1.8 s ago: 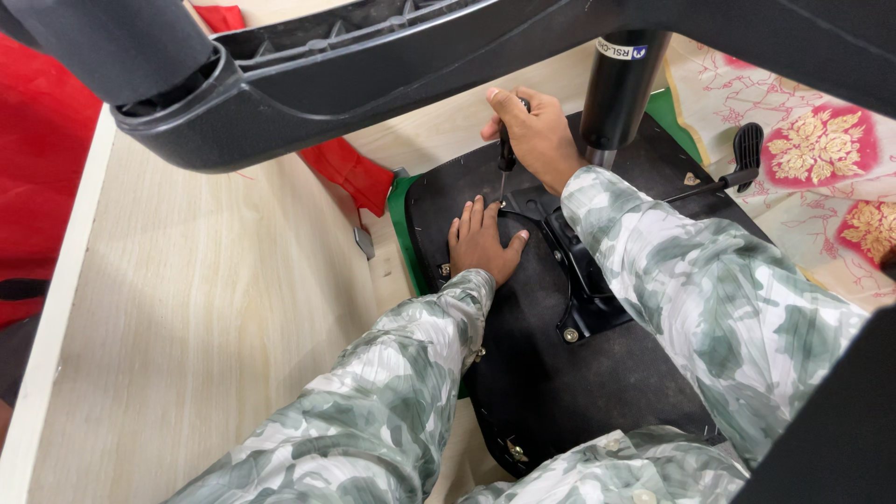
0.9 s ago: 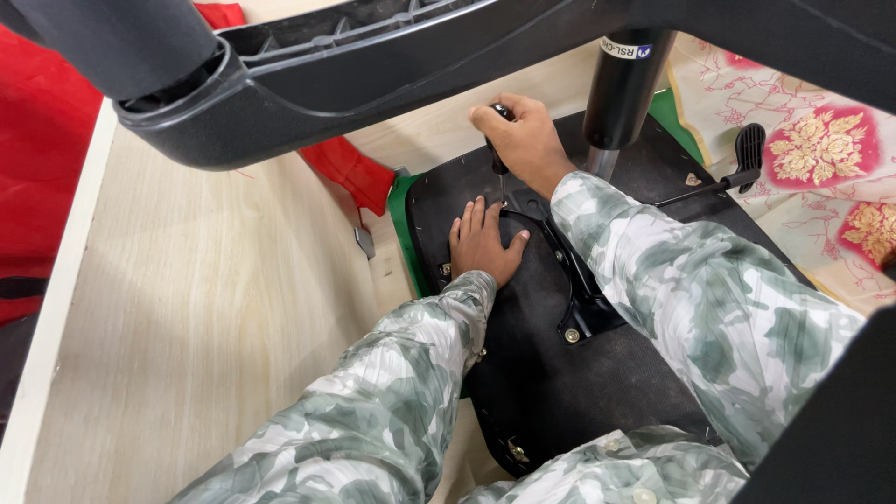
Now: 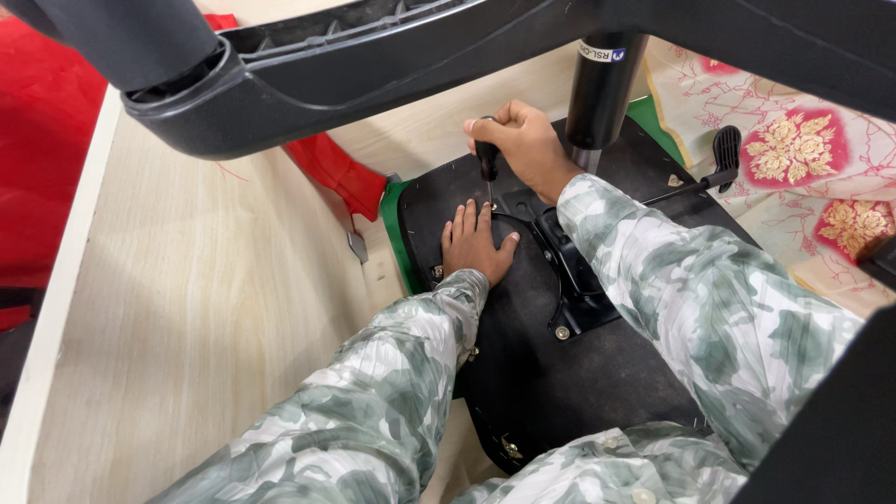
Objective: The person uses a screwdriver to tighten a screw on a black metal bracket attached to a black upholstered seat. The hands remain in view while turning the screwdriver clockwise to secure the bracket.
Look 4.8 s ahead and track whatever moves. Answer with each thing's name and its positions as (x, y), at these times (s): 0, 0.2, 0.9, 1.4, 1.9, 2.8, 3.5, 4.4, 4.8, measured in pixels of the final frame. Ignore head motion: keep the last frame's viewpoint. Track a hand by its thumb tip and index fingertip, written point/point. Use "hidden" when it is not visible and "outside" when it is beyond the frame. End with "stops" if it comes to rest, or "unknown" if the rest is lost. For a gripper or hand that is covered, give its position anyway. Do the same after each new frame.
left hand: (514, 235)/(484, 203) (512, 235)/(488, 203) (514, 236)/(483, 203) (514, 236)/(496, 203) (532, 244)/(496, 207) (529, 249)/(502, 205) stops
right hand: (474, 122)/(486, 131) (475, 124)/(486, 125) (492, 99)/(485, 129) (482, 112)/(472, 126) (501, 95)/(489, 117) (506, 96)/(481, 121) (468, 118)/(456, 132) (477, 118)/(490, 124) (477, 110)/(473, 133)

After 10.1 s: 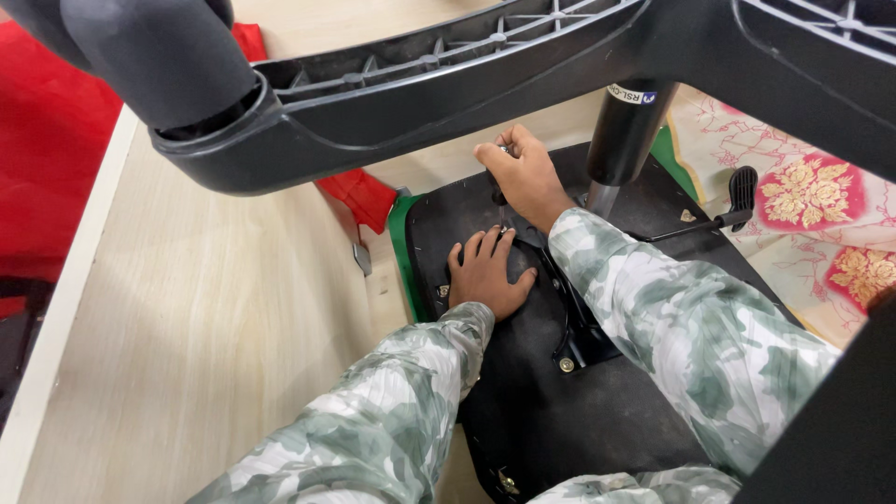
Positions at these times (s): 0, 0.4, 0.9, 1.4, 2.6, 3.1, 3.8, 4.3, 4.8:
right hand: (481, 145)/(490, 156) (518, 120)/(502, 147) (487, 139)/(500, 153) (505, 121)/(498, 152) (507, 123)/(495, 156) (475, 138)/(479, 156) (489, 128)/(485, 151) (474, 148)/(487, 155) (488, 131)/(484, 152)

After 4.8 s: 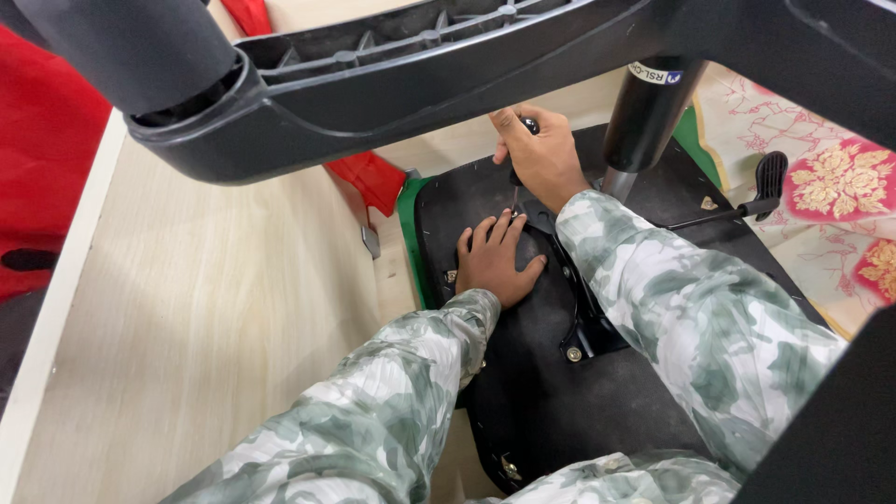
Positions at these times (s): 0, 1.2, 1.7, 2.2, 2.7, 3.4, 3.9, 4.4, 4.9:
right hand: (498, 112)/(494, 135) (520, 101)/(517, 141) (510, 109)/(494, 133) (518, 114)/(508, 124) (530, 100)/(509, 119) (500, 112)/(493, 133) (507, 107)/(496, 125) (510, 109)/(505, 127) (513, 97)/(495, 113)

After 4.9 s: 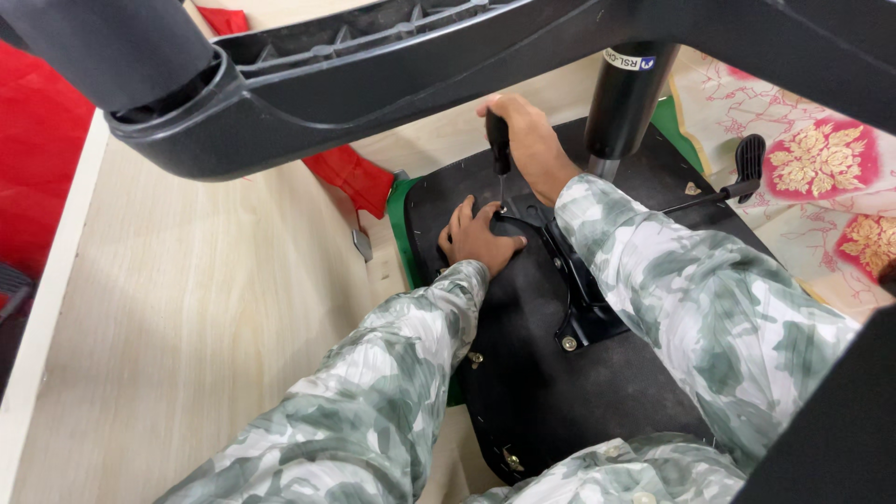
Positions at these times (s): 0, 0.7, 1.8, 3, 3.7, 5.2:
right hand: (497, 96)/(480, 112) (492, 102)/(492, 133) (461, 117)/(467, 135) (491, 98)/(490, 130) (484, 106)/(474, 120) (499, 99)/(486, 116)

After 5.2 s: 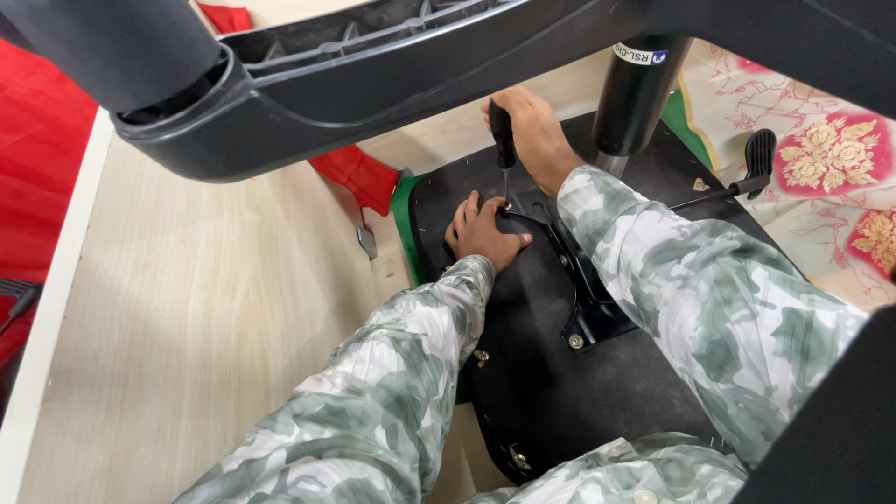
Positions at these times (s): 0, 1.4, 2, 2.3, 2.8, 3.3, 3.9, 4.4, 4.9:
black-handled screwdriver: (505, 153) (503, 158) (505, 150) (509, 160) (513, 154) (500, 163) (493, 167) (502, 166) (493, 166)
left hand: (529, 240)/(503, 204) (528, 241)/(503, 207) (528, 241)/(502, 207) (514, 210)/(506, 199) (512, 200)/(505, 194) (519, 236)/(496, 198) stops
right hand: (500, 93)/(487, 110) (483, 108)/(497, 117) (507, 91)/(491, 108) (486, 116)/(506, 116) (490, 109)/(501, 129) (473, 122)/(480, 139) (478, 128)/(485, 138) (486, 114)/(479, 137) (475, 123)/(478, 139)

